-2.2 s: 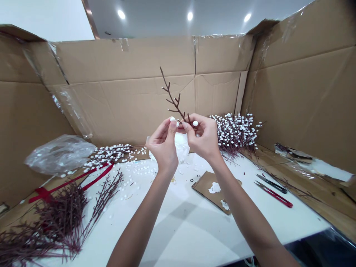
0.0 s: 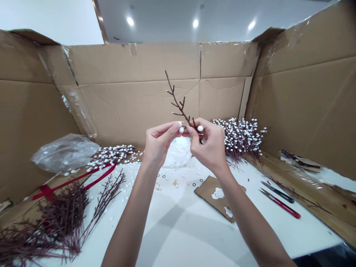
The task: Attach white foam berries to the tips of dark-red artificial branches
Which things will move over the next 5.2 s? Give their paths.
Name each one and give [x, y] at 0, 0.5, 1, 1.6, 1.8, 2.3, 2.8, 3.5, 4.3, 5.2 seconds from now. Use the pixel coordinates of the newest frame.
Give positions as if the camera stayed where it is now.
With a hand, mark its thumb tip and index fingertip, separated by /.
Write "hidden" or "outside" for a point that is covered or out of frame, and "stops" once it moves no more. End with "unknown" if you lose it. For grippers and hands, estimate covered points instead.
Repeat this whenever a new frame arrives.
dark-red artificial branch: [187, 120] [187, 120] [187, 121] [186, 122] [186, 122] [186, 122] [182, 120] [198, 116] [203, 117] [209, 116]
white foam berry: [180, 124] [180, 125] [181, 125] [181, 127] [181, 127] [180, 127] [177, 125] [192, 112] [210, 117] [217, 116]
left hand: [180, 125]/[183, 124] [181, 126]/[184, 126] [183, 128]/[183, 125] [183, 130]/[184, 127] [184, 130]/[184, 128] [183, 129]/[184, 128] [176, 126]/[179, 126] [200, 157]/[196, 162] [203, 158]/[201, 162] [184, 159]/[185, 159]
right hand: [190, 130]/[187, 135] [189, 130]/[185, 133] [190, 132]/[184, 134] [189, 133]/[184, 136] [189, 132]/[183, 135] [188, 131]/[184, 135] [182, 129]/[183, 135] [193, 118]/[193, 126] [201, 114]/[200, 115] [207, 113]/[210, 118]

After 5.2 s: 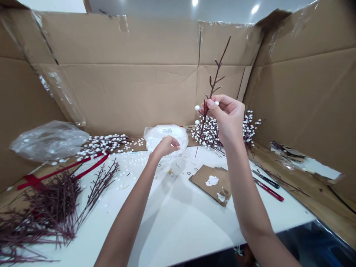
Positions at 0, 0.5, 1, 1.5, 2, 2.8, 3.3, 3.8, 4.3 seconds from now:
dark-red artificial branch: [208, 103] [203, 102] [203, 102] [203, 100] [201, 101] [200, 101] stops
white foam berry: [216, 103] [211, 106] [210, 107] [210, 106] [209, 106] [207, 107] stops
left hand: [180, 149]/[180, 149] [177, 166]/[180, 164] [181, 160]/[183, 161] [195, 161]/[197, 162] [191, 159]/[194, 159] [187, 161]/[188, 164] [193, 159]/[193, 162] [194, 168]/[195, 168] [195, 150]/[196, 152]
right hand: [205, 99]/[208, 105] [200, 103]/[202, 108] [198, 104]/[202, 109] [198, 103]/[201, 109] [197, 103]/[201, 110] [195, 105]/[199, 112] stops

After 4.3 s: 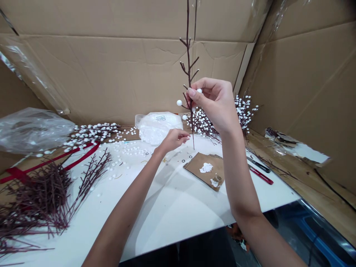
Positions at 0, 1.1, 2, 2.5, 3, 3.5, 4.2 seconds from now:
dark-red artificial branch: [190, 84] [185, 94] [180, 96] [177, 96] [175, 97] stops
white foam berry: [199, 91] [193, 95] [189, 95] [186, 97] [186, 99] stops
white foam berry: hidden [159, 93] [161, 95] [164, 96] [165, 96] [167, 97] [166, 99]
left hand: [188, 139]/[189, 141] [163, 94]/[163, 90] [163, 96]/[162, 93] [166, 97]/[166, 95] [166, 96]/[169, 97] [169, 98]/[171, 99] [170, 101]/[169, 100]
right hand: [186, 88]/[188, 96] [181, 96]/[184, 101] [177, 96]/[181, 96] [175, 99]/[178, 101] [174, 101]/[178, 104] [174, 101]/[178, 105] [173, 105]/[176, 106]

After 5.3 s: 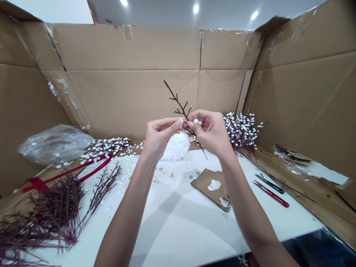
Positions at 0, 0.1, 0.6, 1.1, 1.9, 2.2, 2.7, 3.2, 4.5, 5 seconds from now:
dark-red artificial branch: [187, 120] [187, 120] [187, 120] [187, 120] [187, 121] [188, 120] [175, 114] [177, 116] [199, 117] [200, 117]
white foam berry: [196, 121] [196, 121] [196, 121] [196, 120] [196, 121] [198, 120] [181, 110] [172, 109] [192, 116] [193, 117]
white foam berry: [181, 120] [182, 121] [182, 120] [183, 118] [184, 120] [185, 120] [170, 113] [167, 117] hidden hidden
left hand: [185, 123]/[183, 121] [185, 123]/[183, 121] [186, 122]/[185, 121] [185, 121]/[184, 120] [187, 123]/[188, 123] [188, 123]/[187, 122] [173, 113]/[170, 113] [167, 111]/[169, 111] [200, 157]/[195, 162] [197, 161]/[196, 161]
right hand: [189, 125]/[187, 126] [190, 124]/[188, 126] [191, 125]/[187, 126] [189, 124]/[186, 124] [190, 124]/[187, 126] [190, 123]/[189, 125] [182, 130]/[187, 106] [178, 137]/[179, 108] [199, 107]/[197, 109] [197, 108]/[199, 113]

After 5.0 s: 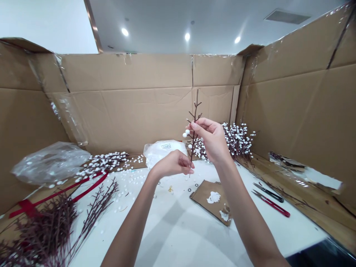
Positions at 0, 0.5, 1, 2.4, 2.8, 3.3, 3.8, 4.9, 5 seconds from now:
dark-red artificial branch: [194, 131] [184, 137] [184, 136] [184, 135] [184, 134] [185, 134] [185, 134] [189, 135] [190, 134]
white foam berry: [187, 131] [179, 141] hidden [181, 143] [181, 143] hidden hidden [183, 137] [184, 136]
white foam berry: hidden [169, 133] [173, 133] [174, 134] [174, 133] [176, 133] [177, 132] [180, 126] [182, 125]
left hand: [194, 173]/[193, 173] [169, 130]/[167, 129] [171, 131]/[170, 130] [174, 132]/[174, 132] [176, 132]/[173, 132] [177, 132]/[174, 133] [178, 131]/[176, 132] [179, 150]/[181, 138] [180, 157]/[183, 143]
right hand: [190, 124]/[193, 128] [177, 133]/[184, 138] [178, 135]/[184, 139] [181, 137]/[186, 140] [181, 136]/[186, 140] [182, 135]/[187, 139] [183, 136]/[187, 139] [183, 128]/[187, 134] [185, 127]/[189, 132]

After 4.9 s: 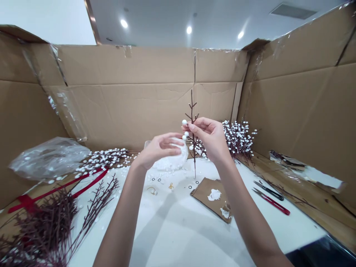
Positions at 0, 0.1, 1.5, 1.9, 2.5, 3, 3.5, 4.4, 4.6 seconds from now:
dark-red artificial branch: [193, 132] [194, 131] [188, 133] [188, 133] [202, 127] [201, 127] [205, 129] stops
white foam berry: [186, 133] [188, 132] [184, 138] [183, 138] [196, 124] [206, 127] hidden hidden hidden
white foam berry: [184, 122] [186, 121] [181, 130] [179, 128] [197, 113] [209, 116] [215, 119] [215, 122] [215, 122]
left hand: [182, 147]/[184, 135] [182, 154]/[185, 140] [182, 131]/[179, 128] [176, 128]/[177, 127] [201, 166]/[196, 169] [197, 163]/[193, 170] [203, 165]/[198, 172] [145, 181]/[148, 179] [143, 182]/[146, 179]
right hand: [187, 125]/[191, 130] [189, 123]/[193, 128] [184, 131]/[188, 136] [182, 130]/[185, 133] [201, 115]/[201, 119] [204, 115]/[207, 109] [204, 116]/[205, 119] [203, 122]/[204, 128] [203, 122]/[204, 127]

